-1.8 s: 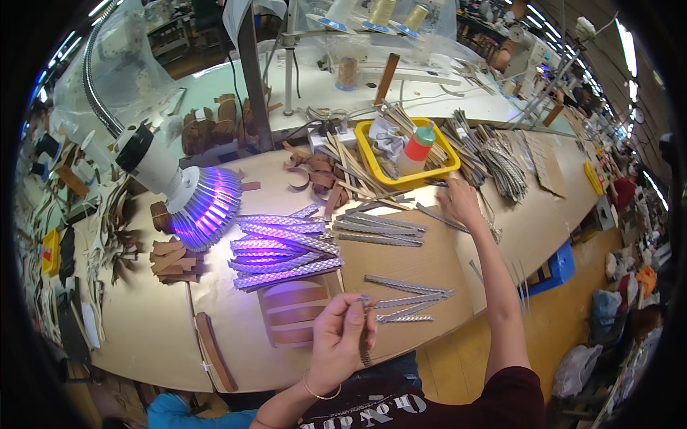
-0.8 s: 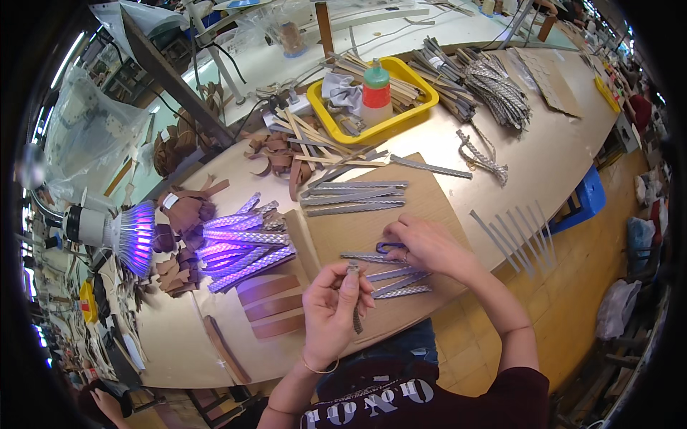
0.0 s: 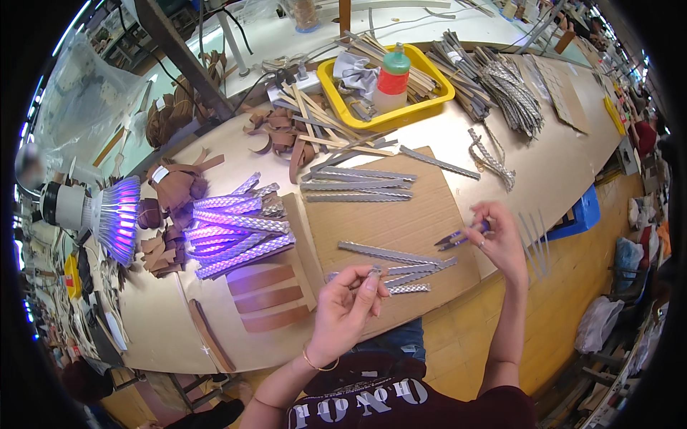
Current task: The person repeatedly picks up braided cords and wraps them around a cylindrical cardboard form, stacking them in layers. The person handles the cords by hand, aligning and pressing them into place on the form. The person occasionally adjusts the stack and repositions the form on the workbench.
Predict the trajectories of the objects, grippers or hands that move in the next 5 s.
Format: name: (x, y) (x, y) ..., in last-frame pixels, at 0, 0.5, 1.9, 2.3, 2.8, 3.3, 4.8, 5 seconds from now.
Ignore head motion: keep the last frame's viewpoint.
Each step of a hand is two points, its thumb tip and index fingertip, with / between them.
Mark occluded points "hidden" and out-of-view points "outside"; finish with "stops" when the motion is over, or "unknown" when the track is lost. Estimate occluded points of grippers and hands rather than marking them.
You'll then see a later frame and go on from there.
blue thread snips: (459, 236) (433, 278) (482, 151) stops
silver braided cord: (375, 275) (389, 286) (299, 329) (258, 274) (261, 278) (262, 277) (260, 284) (266, 283)
left hand: (373, 278)/(383, 273) (385, 285)/(395, 280) (295, 339)/(279, 313) (255, 307)/(248, 294) (264, 306)/(253, 293) (266, 306)/(254, 292) (248, 306)/(242, 288) (244, 307)/(241, 289)
right hand: (464, 228)/(473, 223) (440, 280)/(439, 261) (333, 323)/(339, 312) (248, 277)/(268, 277) (252, 277)/(266, 275) (251, 273)/(265, 276) (287, 274)/(308, 277) (292, 267)/(309, 279)

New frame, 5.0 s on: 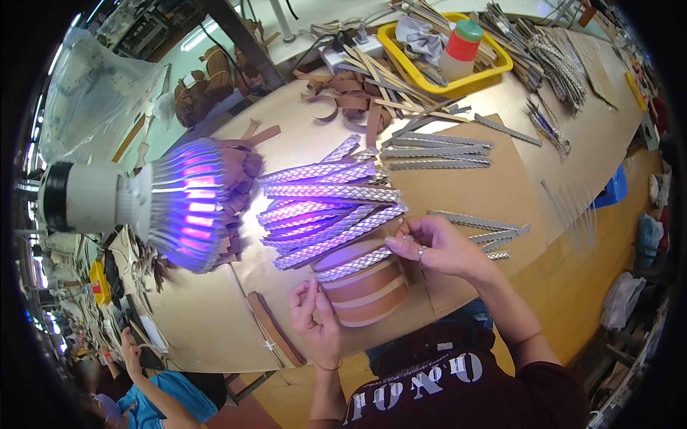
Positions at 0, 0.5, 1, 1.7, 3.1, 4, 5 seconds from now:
silver braided cord: (356, 264) (352, 272) (354, 277) (362, 299) (322, 163) stops
silver braided cord: (476, 221) (476, 221) (476, 221) (476, 221) (461, 216) (431, 272) (321, 242)
brown leather strip: (357, 271) (357, 271) (357, 279) (358, 308) (318, 179) hidden hidden
left hand: (320, 293)/(314, 274) (314, 299)/(311, 279) (317, 301)/(316, 282) (303, 306)/(295, 283) (374, 317)/(344, 302) (408, 272)/(407, 240) (284, 246)/(273, 217)
right hand: (383, 243)/(397, 255) (377, 250)/(383, 257) (384, 252)/(396, 250) (412, 257)/(418, 246) (468, 219)/(473, 209) (447, 280)/(450, 262) (361, 244)/(355, 220)

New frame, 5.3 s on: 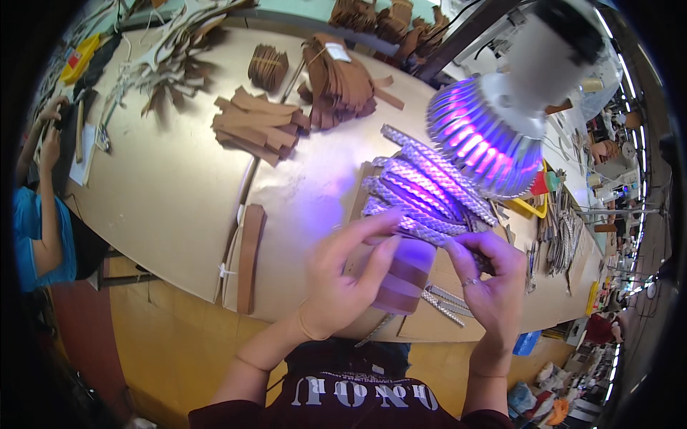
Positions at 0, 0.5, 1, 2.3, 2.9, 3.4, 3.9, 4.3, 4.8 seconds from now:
silver braided cord: (427, 233) (375, 253) (357, 246) (418, 272) (400, 274) (378, 274) (370, 273) (404, 264) (410, 242)
brown leather strip: (400, 285) (400, 285) (400, 285) (400, 285) (400, 285) (400, 285) (400, 285) (402, 273) (405, 239)
left hand: (390, 246)/(391, 217) (378, 295)/(377, 265) (382, 299)/(380, 269) (370, 283)/(371, 252) (352, 274)/(349, 248) (343, 271)/(340, 245) (340, 277)/(338, 250) (366, 267)/(361, 240) (398, 336)/(407, 315)
right hand: (452, 249)/(456, 246) (414, 275)/(429, 267) (404, 267)/(426, 265) (442, 293)/(448, 301) (411, 283)/(409, 289) (400, 280)/(395, 283) (392, 274)/(398, 288) (408, 259)/(410, 266) (422, 259)/(421, 254)

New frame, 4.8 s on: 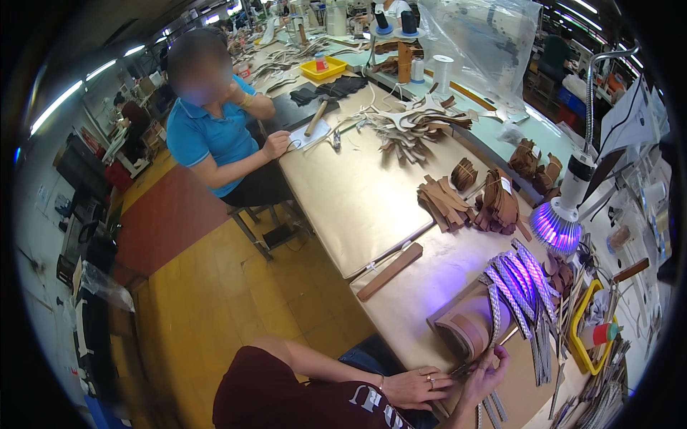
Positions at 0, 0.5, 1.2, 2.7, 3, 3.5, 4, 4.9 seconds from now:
silver braided cord: (495, 314) (496, 326) (541, 327) (534, 274) stops
silver braided cord: (496, 401) (496, 401) (496, 401) (522, 376) (515, 371) (489, 371) (483, 372) (518, 375)
brown leather strip: (492, 315) (500, 329) (542, 331) hidden hidden hidden hidden hidden
left hand: (427, 408)/(449, 393) (439, 405)/(458, 394) (443, 395)/(474, 387) (487, 381)/(498, 373) (491, 372)/(502, 362) (451, 318)/(462, 305) (454, 328)/(452, 325) (469, 312)/(468, 310)
right hand: (491, 350)/(491, 349) (483, 363)/(494, 356) (535, 364)/(551, 356) (534, 381)/(525, 368) (513, 378)/(507, 366) (481, 373)/(490, 366) (467, 371)/(481, 363) (498, 372)/(504, 370)

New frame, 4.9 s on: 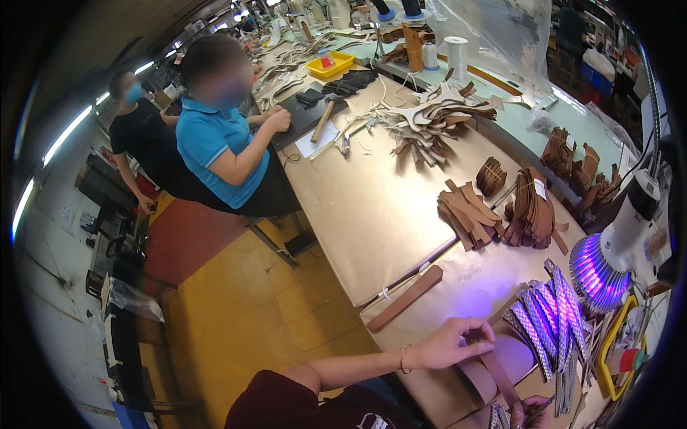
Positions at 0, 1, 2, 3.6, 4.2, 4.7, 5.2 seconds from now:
silver braided cord: (537, 408) (519, 401) (519, 415) (529, 415) (511, 387) (528, 350) (532, 337)
brown leather strip: (498, 373) (486, 379) (486, 387) hidden (495, 369) stops
left hand: (489, 347)/(489, 343) (483, 351)/(481, 350) (478, 352)/(477, 348) (496, 401)/(508, 387) (488, 370)/(500, 358) (498, 297)/(507, 297) (506, 300)/(515, 297)
right hand: (516, 405)/(523, 402) (494, 408)/(499, 403) (501, 417)/(502, 417) (525, 419)/(522, 412) (501, 392)/(513, 382) (526, 387)/(542, 369) (541, 388)/(552, 369)

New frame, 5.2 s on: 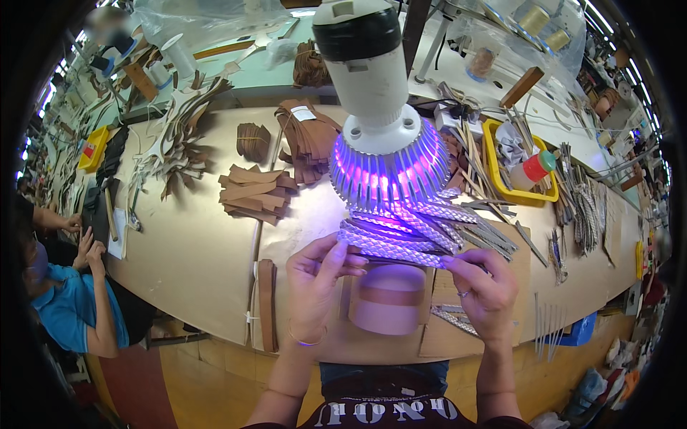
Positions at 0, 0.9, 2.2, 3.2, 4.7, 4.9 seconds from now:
silver braided cord: (395, 252) (459, 212) (406, 296) (399, 295) (414, 301) (401, 300)
left hand: (337, 244)/(346, 232) (393, 261)/(389, 224) (394, 332)/(379, 300) (389, 333)/(383, 301) (374, 324)/(358, 292) (366, 324)/(353, 292)
right hand: (458, 275)/(448, 259) (451, 212)/(459, 189) (407, 301)/(418, 308) (399, 293)/(413, 307) (436, 299)/(442, 308) (429, 299)/(430, 305)

